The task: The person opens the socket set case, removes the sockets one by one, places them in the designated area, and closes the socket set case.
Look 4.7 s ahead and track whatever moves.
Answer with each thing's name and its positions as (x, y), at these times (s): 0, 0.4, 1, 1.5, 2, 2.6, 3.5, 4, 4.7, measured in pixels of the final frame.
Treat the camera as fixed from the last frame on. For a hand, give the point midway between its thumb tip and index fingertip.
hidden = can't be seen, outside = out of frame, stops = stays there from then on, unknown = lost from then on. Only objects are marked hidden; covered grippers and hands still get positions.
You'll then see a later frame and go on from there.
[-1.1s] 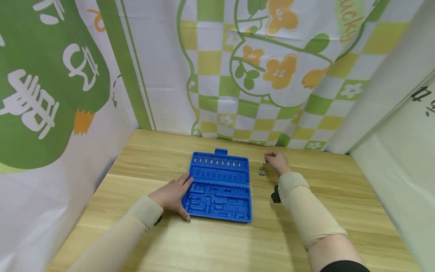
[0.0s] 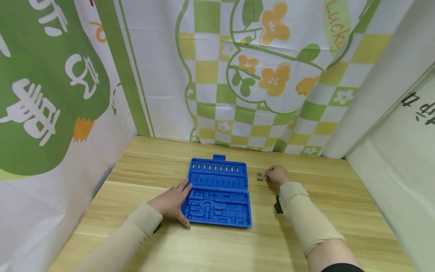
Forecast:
small silver bit socket: (238, 170) (238, 170) (238, 170) (238, 170) (238, 170) (237, 170) (238, 170) (239, 171) (248, 165)
right hand: (270, 174) (269, 174) (268, 174) (269, 171) (249, 161) (242, 168) (243, 168) (243, 168) (250, 161)

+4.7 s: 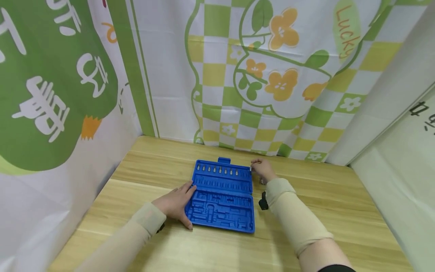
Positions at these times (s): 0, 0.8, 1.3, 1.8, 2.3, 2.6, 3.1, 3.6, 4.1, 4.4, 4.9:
small silver bit socket: (251, 168) (271, 179) stops
right hand: (254, 164) (274, 175) (273, 179) (274, 179) (269, 171) (253, 167) (242, 169) (242, 171) (239, 172) (240, 168) (246, 163)

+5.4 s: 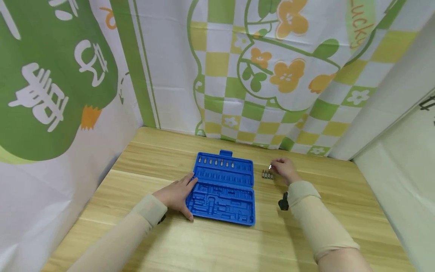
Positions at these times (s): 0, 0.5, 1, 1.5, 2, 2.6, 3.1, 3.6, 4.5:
small silver bit socket: (270, 167) (276, 177) stops
right hand: (273, 162) (281, 173) (279, 174) (279, 173) (270, 163) (244, 160) (242, 162) (237, 164) (240, 157)

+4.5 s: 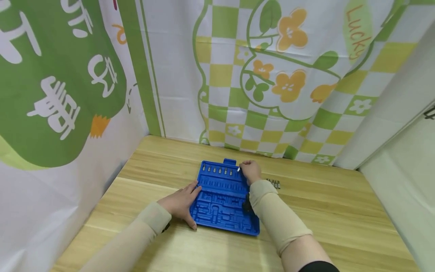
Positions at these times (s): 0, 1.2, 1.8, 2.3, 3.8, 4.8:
small silver bit socket: (239, 169) (263, 168) (279, 178) (283, 185) hidden (282, 185)
right hand: (243, 164) (266, 163) (282, 173) (286, 181) (241, 167) (236, 171)

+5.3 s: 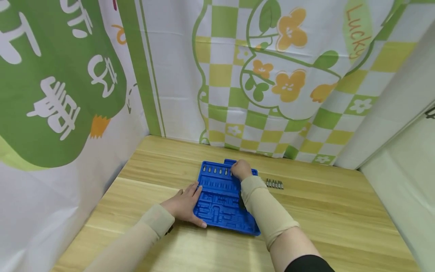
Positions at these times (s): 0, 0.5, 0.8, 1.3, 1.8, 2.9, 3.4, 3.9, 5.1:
small silver bit socket: (232, 173) (232, 173) (231, 173) (240, 166) (269, 169) (286, 185) stops
right hand: (238, 170) (237, 172) (234, 169) (244, 162) (271, 164) (288, 182) (288, 182) (289, 181) (234, 168)

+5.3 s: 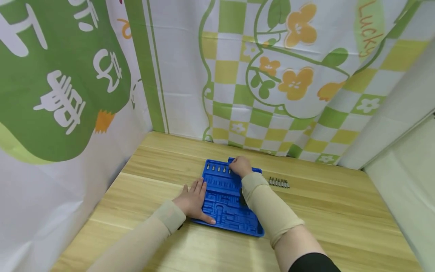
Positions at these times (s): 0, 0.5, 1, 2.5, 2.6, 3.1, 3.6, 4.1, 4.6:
small silver bit socket: (230, 171) (229, 170) (230, 171) (267, 169) (270, 169) (288, 174) (293, 184) stops
right hand: (236, 167) (234, 168) (234, 167) (270, 163) (272, 164) (290, 169) (296, 180) stops

